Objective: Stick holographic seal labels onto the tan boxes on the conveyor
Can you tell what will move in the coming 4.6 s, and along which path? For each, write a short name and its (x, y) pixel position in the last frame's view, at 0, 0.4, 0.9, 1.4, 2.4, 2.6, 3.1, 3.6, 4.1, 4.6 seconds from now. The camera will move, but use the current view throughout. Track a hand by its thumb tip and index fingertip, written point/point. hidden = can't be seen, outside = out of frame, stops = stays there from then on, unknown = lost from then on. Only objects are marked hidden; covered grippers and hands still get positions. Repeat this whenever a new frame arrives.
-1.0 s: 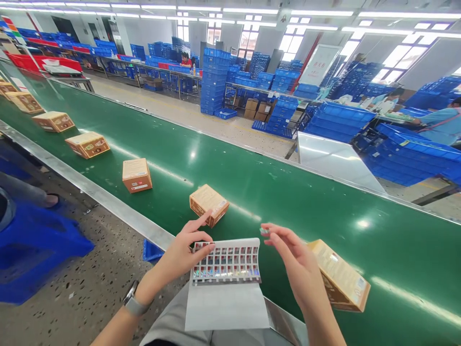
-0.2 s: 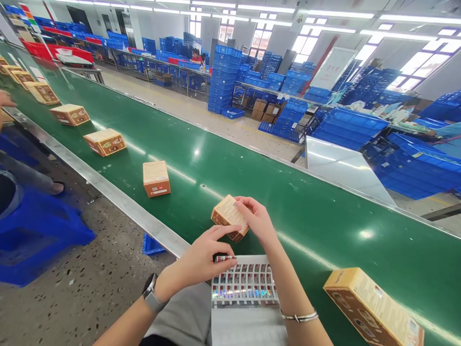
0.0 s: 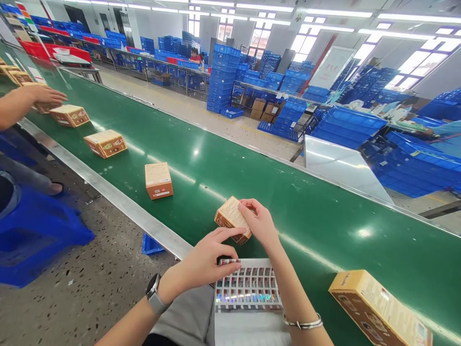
holographic label sheet: (249, 300) (254, 309) (242, 312) (234, 307) (221, 298) (226, 303) (239, 313) (248, 303) (240, 311) (224, 292)
tan box: (232, 219) (245, 225) (319, 273) stops
tan box: (158, 181) (158, 181) (158, 181) (158, 181) (211, 211) (216, 215) (229, 221) (329, 289) stops
left hand: (238, 266)/(237, 272) (246, 278)/(244, 284) (240, 274)/(238, 280) (234, 265)/(229, 282) (212, 253)/(211, 265) (218, 258)/(216, 270) (230, 268)/(227, 280) (234, 264)/(234, 278) (234, 271)/(225, 289) (208, 242)/(208, 253)
right hand: (238, 204)/(238, 208) (251, 201)/(256, 202) (251, 275)/(244, 265) (249, 277)/(239, 280) (222, 199)/(222, 203) (227, 201)/(227, 206) (237, 207)/(245, 208) (249, 263)/(246, 254) (248, 276)/(242, 269) (254, 277)/(247, 282)

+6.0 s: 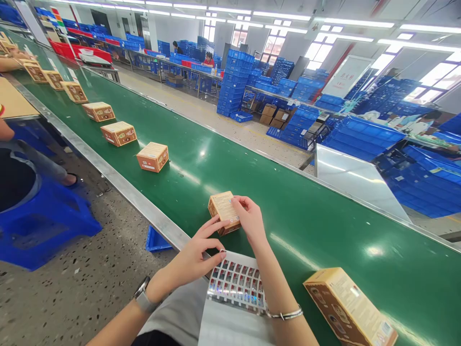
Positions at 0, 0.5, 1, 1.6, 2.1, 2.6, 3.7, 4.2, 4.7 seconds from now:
holographic label sheet: (235, 296) (247, 308) (248, 309) (243, 302) (193, 238) (207, 256) (228, 274) (236, 284) (241, 289)
tan box: (225, 211) (238, 219) (352, 298) stops
tan box: (153, 157) (153, 157) (153, 157) (153, 157) (153, 157) (153, 157) (213, 202) (227, 209) (388, 309)
left hand: (224, 253)/(225, 262) (236, 266)/(237, 276) (242, 263)/(239, 275) (237, 266)/(238, 275) (183, 201)/(182, 207) (197, 214)/(199, 219) (220, 236)/(220, 243) (229, 246)/(230, 254) (230, 246)/(223, 259)
right hand: (231, 197)/(231, 203) (244, 201)/(251, 202) (245, 267)/(240, 257) (245, 263)/(237, 268) (267, 229)/(262, 228) (219, 185)/(218, 189) (222, 188)/(223, 193) (238, 189)/(242, 194) (255, 274)/(254, 258)

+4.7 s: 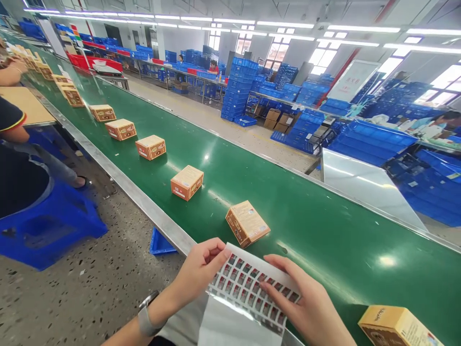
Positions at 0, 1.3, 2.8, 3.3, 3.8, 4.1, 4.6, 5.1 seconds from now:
holographic label sheet: (246, 296) (237, 345) hidden (231, 300) (246, 313) (254, 324) (259, 327) (245, 319)
tan box: (187, 182) (187, 182) (187, 182) (263, 232) (276, 237) (283, 243) (303, 260) (395, 325)
left hand: (236, 251)/(228, 264) (231, 312)/(240, 313) unknown
right hand: (261, 280)/(260, 265) (251, 317)/(255, 343) unknown

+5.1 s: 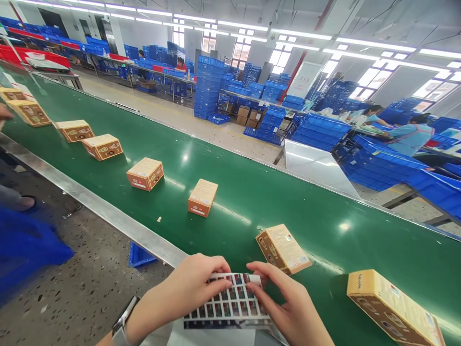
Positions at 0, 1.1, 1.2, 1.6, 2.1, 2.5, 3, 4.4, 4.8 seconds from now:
holographic label sheet: (225, 306) (214, 284) (212, 281) (221, 286) (231, 294) (240, 298) (235, 300) (224, 297) (232, 302)
tan box: (202, 197) (227, 208) (230, 209) (237, 213) (249, 218) (261, 225) (404, 295) stops
tan box: (145, 173) (145, 173) (145, 173) (145, 173) (145, 173) (145, 173) (145, 173) (242, 220) (249, 223)
left hand: (228, 283)/(229, 289) (223, 261)/(223, 266) (225, 253)/(225, 258) (234, 257)/(236, 265) (245, 267)/(248, 274) (254, 273)/(256, 280) (239, 274)/(240, 279) (231, 263)/(229, 271) (244, 266)/(242, 275)
right hand: (250, 281)/(243, 270) (240, 196)/(241, 195) (242, 197)/(241, 200) (248, 202)/(247, 205) (259, 208)/(258, 212) (273, 210)/(281, 211) (251, 270)/(245, 266) (262, 214)/(257, 216) (260, 213)/(258, 217)

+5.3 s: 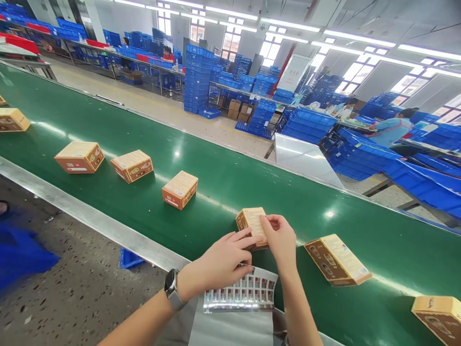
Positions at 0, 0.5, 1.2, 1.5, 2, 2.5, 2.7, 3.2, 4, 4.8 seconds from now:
holographic label sheet: (236, 304) (231, 302) (222, 297) (216, 302) (214, 285) (224, 295) (227, 298) (227, 291) (221, 292) (229, 310)
tan box: (253, 227) (323, 263) stops
tan box: (180, 189) (180, 189) (180, 189) (180, 189) (228, 209) (238, 214) (242, 216) (306, 246) stops
tan box: (133, 165) (133, 165) (133, 165) (133, 165) (133, 165) (133, 165) (133, 165) (133, 165) (133, 165) (228, 230)
left hand: (249, 269)/(247, 280) (237, 263)/(235, 274) (224, 261)/(221, 274) (220, 276)/(218, 282) (223, 253)/(221, 260) (235, 262)/(233, 269) (239, 265)/(237, 272) (232, 260)/(230, 267) (219, 257)/(213, 270) (224, 287)/(220, 291)
right hand: (261, 213)/(266, 218) (256, 254)/(253, 251) (247, 264)/(239, 269) (238, 205)/(240, 194) (238, 198)/(238, 200) (249, 204)/(249, 208) (251, 206)/(254, 211) (257, 225)/(254, 224) (244, 261)/(234, 266) (245, 215)/(243, 214)

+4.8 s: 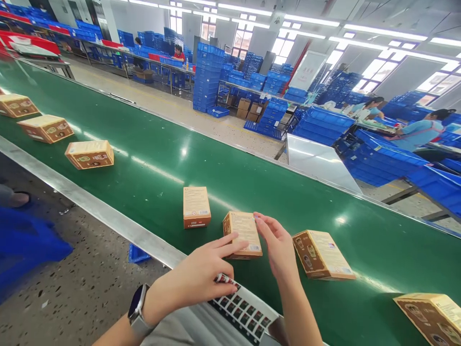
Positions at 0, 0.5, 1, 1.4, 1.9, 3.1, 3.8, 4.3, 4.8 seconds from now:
holographic label sheet: (238, 315) (247, 327) (257, 332) (238, 325) (238, 316) (263, 341) (240, 318) (235, 313) (200, 277)
tan box: (242, 235) (256, 241) (271, 249) (388, 312) stops
tan box: (196, 207) (196, 207) (196, 207) (196, 207) (196, 207) (280, 251) (361, 300) stops
left hand: (233, 291)/(228, 295) (245, 304)/(239, 307) (258, 311)/(250, 313) (241, 286)/(237, 290) (236, 273)/(233, 284) (268, 302)/(266, 311) (240, 281)/(239, 287) (233, 282)/(228, 297) (182, 228)/(179, 236)
right hand: (256, 218)/(253, 216) (267, 229)/(264, 234) (289, 232)/(295, 234) (259, 286)/(249, 279) (260, 285)/(253, 290) (288, 236)/(295, 238) (250, 282)/(241, 268) (253, 279)/(241, 282) (280, 261)/(275, 258)

